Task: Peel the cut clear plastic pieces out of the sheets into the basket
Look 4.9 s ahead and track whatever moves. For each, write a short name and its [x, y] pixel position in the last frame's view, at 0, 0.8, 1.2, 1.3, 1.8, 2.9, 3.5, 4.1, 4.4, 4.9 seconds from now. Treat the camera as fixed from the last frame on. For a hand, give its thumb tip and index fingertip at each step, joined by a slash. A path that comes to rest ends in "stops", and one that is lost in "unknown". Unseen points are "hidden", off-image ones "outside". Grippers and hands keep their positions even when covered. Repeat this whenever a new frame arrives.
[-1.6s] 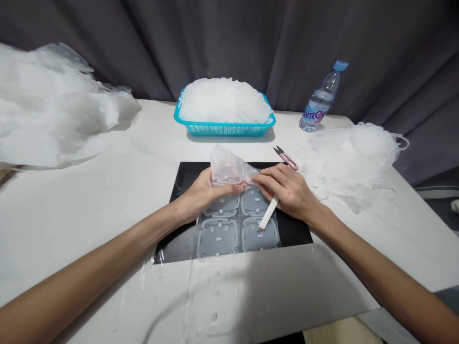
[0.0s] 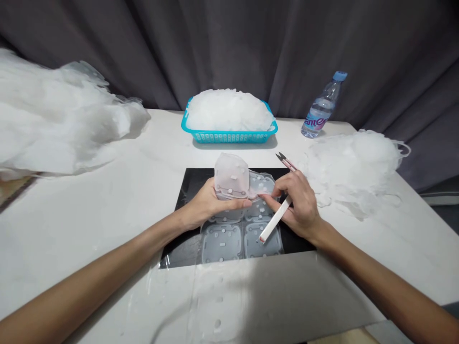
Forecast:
metal tweezers: [276, 219] [271, 222] [265, 240] [266, 237] [270, 244] [270, 262] [278, 264] [273, 266] [274, 265] [283, 253]
clear die-cut plastic sheet: [242, 224] [243, 223] [235, 237] [236, 236] [232, 242] [235, 240] [234, 251] [236, 248] [236, 246] [236, 244]
clear square plastic piece: [261, 185] [253, 179] hidden hidden hidden hidden hidden hidden hidden hidden
left hand: [254, 206]/[249, 196] [244, 183]/[236, 183] [238, 195]/[234, 203] [243, 209]/[235, 207] [246, 216]/[249, 206] [240, 208]/[237, 213] [240, 239]/[242, 234] unknown
right hand: [265, 191]/[276, 199] [256, 197]/[255, 198] [252, 208]/[246, 210] [253, 206]/[247, 209] [252, 213]/[249, 219] [260, 223]/[254, 230] [251, 230]/[254, 230] [251, 229]/[256, 230] [252, 227]/[258, 230] [256, 217]/[258, 220]

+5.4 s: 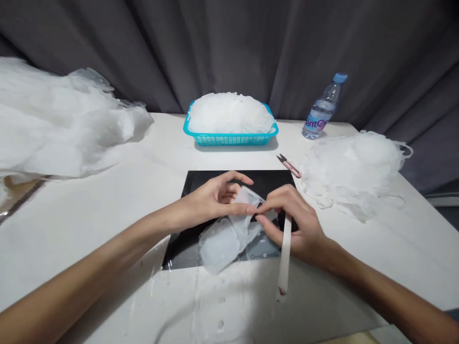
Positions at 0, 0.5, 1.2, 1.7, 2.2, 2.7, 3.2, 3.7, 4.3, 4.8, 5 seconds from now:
metal tweezers: [286, 252] [296, 227] [288, 246] [285, 242] [293, 231] [288, 217] [281, 244] [280, 244] [324, 210] [273, 234] [272, 242]
clear die-cut plastic sheet: [235, 245] [237, 244] [236, 247] [237, 245] [238, 245] [239, 236] stops
clear square plastic piece: [247, 202] [249, 206] [246, 215] [246, 214] [249, 210] [259, 197] [256, 196] [262, 191] [277, 186] [265, 203] [268, 197]
left hand: [254, 210]/[253, 187] [261, 222]/[256, 209] [263, 231]/[254, 230] [265, 227]/[254, 236] [267, 223]/[257, 220] [246, 221]/[244, 214] [255, 213]/[256, 210] [257, 217]/[250, 215] [252, 210]/[254, 205] [262, 190]/[259, 201] [264, 191]/[259, 204]
right hand: [262, 214]/[258, 211] [264, 211]/[264, 216] [269, 220]/[270, 226] [267, 216]/[270, 225] [262, 219]/[267, 219] [272, 196]/[275, 192] [263, 217]/[253, 197] [272, 215]/[253, 209] [297, 174]/[291, 169] [258, 211]/[263, 188] [272, 202]/[262, 179]

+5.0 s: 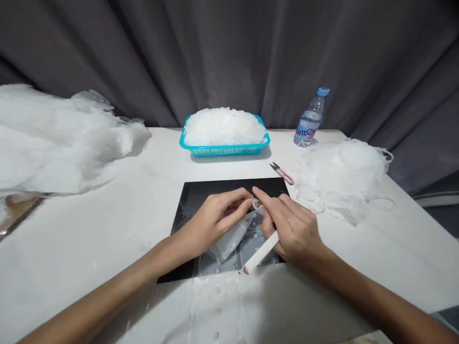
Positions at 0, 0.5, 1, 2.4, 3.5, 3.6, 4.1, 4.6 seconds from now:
metal tweezers: [263, 250] [293, 203] [298, 183] [280, 196] [296, 240] [296, 238] [279, 247] [277, 241]
clear die-cut plastic sheet: [234, 247] [240, 243] [244, 238] [243, 242] stops
clear square plastic piece: [260, 206] [276, 199] [276, 195] [272, 240] [256, 210] [255, 210] [242, 217] [249, 214]
left hand: [255, 201]/[252, 214] [242, 207]/[237, 218] [245, 191]/[240, 205] [263, 236]/[269, 240] [250, 214]/[251, 212] [249, 212]/[248, 210] [249, 217]/[250, 206] [250, 220]/[253, 211]
right hand: [263, 211]/[252, 190] [284, 182]/[282, 193] [287, 189]/[282, 193] [274, 188]/[273, 192] [269, 212]/[265, 211] [268, 212]/[266, 212] [257, 224]/[254, 218] [261, 213]/[258, 214]

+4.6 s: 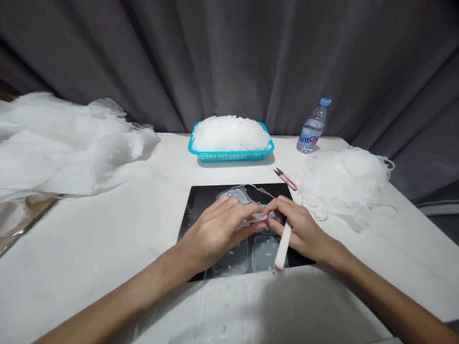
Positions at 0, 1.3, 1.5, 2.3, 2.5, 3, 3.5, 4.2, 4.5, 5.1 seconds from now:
metal tweezers: [284, 244] [276, 196] stops
pink thread snips: [286, 179] [286, 179] [286, 179] [286, 176] [286, 176] [295, 188] [294, 217] [303, 225] [299, 222] [292, 208]
clear square plastic piece: [257, 217] [252, 219] [254, 220] [261, 220] [262, 222] [259, 218] [252, 220] [250, 221] [250, 227] [253, 225]
left hand: [257, 223]/[261, 215] [254, 221]/[258, 220] [254, 223]/[257, 221] [255, 222]/[266, 223] [255, 224]/[265, 225] [252, 216]/[256, 215] [257, 219]/[259, 216] [267, 226]/[271, 216] [261, 221]/[265, 221] [253, 226]/[260, 221]
right hand: [268, 217]/[265, 218] [268, 218]/[263, 221] [281, 189]/[277, 190] [291, 174]/[289, 172] [289, 179]/[285, 181] [297, 187]/[288, 188] [268, 221]/[269, 218] [272, 219]/[276, 222] [269, 224]/[273, 226] [287, 212]/[265, 201]

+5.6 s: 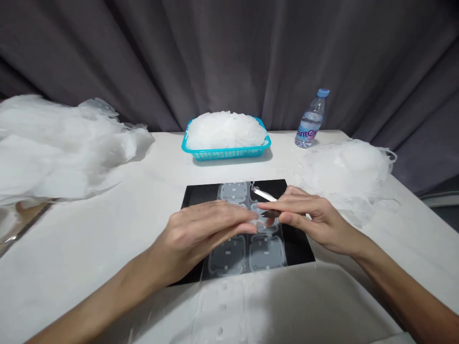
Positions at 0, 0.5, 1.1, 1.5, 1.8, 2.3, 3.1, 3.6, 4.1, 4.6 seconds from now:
pink thread snips: [277, 214] [274, 218] [274, 219] [274, 219] [274, 219] [274, 218] [286, 219] [289, 221] [286, 203] [294, 216]
clear square plastic piece: [255, 224] [258, 222] [259, 224] [260, 225] [259, 223] [258, 224] [244, 231] [255, 249] [254, 236] [265, 228]
left hand: [247, 234]/[260, 223] [245, 233]/[263, 223] [246, 232]/[264, 221] [249, 230]/[261, 222] [249, 231]/[260, 223] [250, 228]/[259, 225] [254, 230]/[265, 224] [261, 229]/[261, 232] stops
right hand: [277, 219]/[256, 205] [277, 223]/[256, 205] [279, 221]/[258, 204] [280, 223]/[260, 203] [279, 223]/[259, 206] [279, 222]/[259, 207] [269, 227]/[270, 219] [273, 228]/[271, 221] [273, 220]/[274, 211] [275, 227]/[269, 209]

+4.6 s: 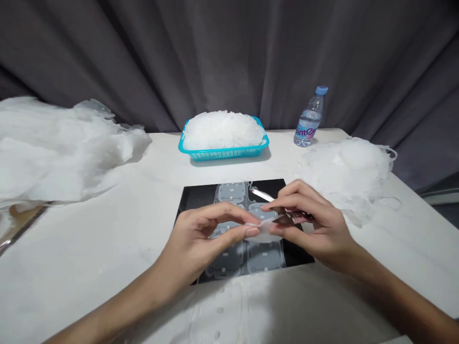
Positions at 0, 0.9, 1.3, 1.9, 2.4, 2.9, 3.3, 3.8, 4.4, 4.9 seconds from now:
pink thread snips: [291, 218] [281, 224] [281, 229] [280, 230] [281, 230] [282, 233] [282, 231] [284, 226] [282, 226] [318, 190]
clear square plastic piece: [261, 230] [260, 240] [263, 239] [262, 241] [262, 244] [265, 252] [267, 252] [268, 251] [268, 251] [268, 227]
left hand: [256, 228]/[258, 230] [256, 237]/[259, 238] [252, 241]/[262, 243] [249, 245]/[266, 244] [250, 244]/[263, 247] [258, 242]/[265, 247] [259, 242]/[264, 246] [259, 241]/[265, 245] [262, 241]/[265, 242] [250, 229]/[259, 229]
right hand: [272, 229]/[265, 210] [284, 233]/[287, 225] [284, 236]/[290, 236] [283, 239]/[290, 235] [284, 241]/[291, 236] [285, 244]/[293, 239] [284, 242]/[294, 240] [286, 238]/[293, 234] [284, 237]/[289, 235] [311, 208]/[310, 192]

